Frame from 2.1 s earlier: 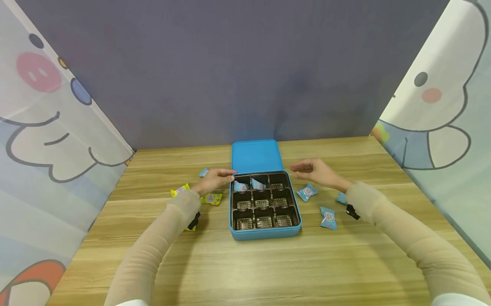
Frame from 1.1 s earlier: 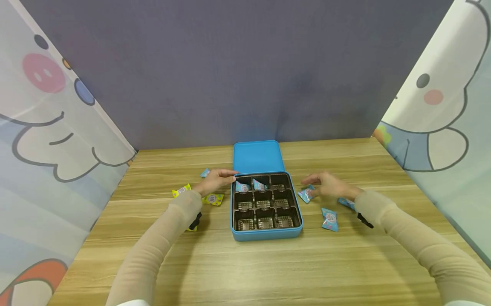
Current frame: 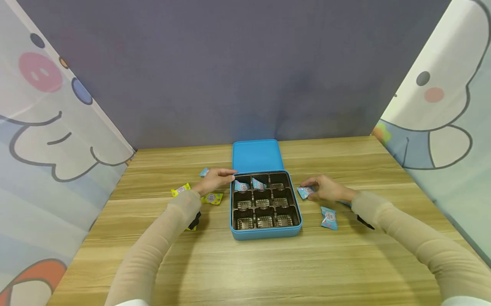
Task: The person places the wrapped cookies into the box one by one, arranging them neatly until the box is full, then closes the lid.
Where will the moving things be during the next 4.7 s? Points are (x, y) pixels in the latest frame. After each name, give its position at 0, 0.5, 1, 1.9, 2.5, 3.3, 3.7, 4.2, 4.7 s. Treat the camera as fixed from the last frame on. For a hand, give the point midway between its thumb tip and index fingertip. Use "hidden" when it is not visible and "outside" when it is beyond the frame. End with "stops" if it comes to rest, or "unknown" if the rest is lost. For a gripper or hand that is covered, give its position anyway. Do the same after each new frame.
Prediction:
blue wrapped cookie: (305, 192) (305, 192) (304, 191) (305, 182) (301, 175) (293, 168) (289, 166) (283, 168) (279, 170)
right hand: (306, 195) (305, 195) (305, 194) (305, 184) (301, 177) (293, 170) (288, 168) (281, 170) (278, 173)

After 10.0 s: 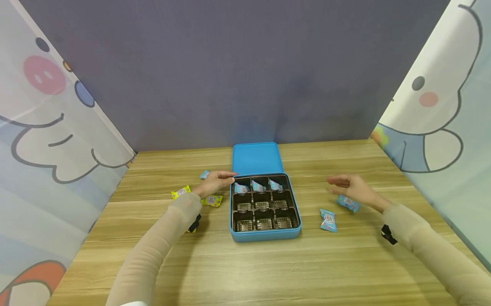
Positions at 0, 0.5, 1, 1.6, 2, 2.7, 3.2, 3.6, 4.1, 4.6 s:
blue wrapped cookie: (348, 203) (348, 203) (347, 203) (346, 200) (344, 198) (337, 187) (326, 182) (319, 181) (312, 178) (302, 175)
right hand: (332, 187) (342, 195) (346, 200) (347, 202) (345, 200) (339, 189) (328, 183) (321, 182) (314, 179) (302, 176)

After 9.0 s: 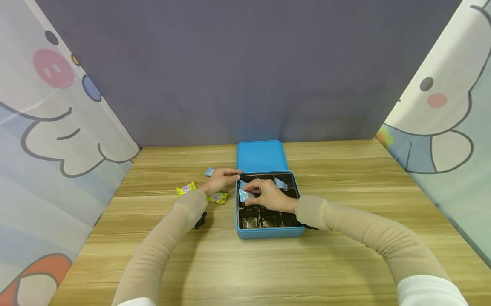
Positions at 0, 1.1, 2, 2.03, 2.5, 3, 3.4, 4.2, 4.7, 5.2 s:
right hand: (242, 200) (243, 200) (253, 192) (253, 192) (264, 188) (279, 187) (295, 186) (325, 197) (329, 216) (328, 214)

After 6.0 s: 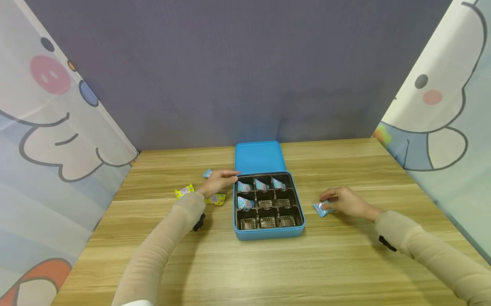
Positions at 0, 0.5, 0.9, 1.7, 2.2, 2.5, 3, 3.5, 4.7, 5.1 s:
blue wrapped cookie: (322, 208) (323, 206) (324, 205) (323, 205) (322, 204) (322, 203) (320, 199) (316, 191) (302, 181) (295, 178)
right hand: (324, 206) (324, 204) (325, 203) (322, 208) (322, 208) (322, 208) (321, 204) (316, 195) (301, 183) (294, 181)

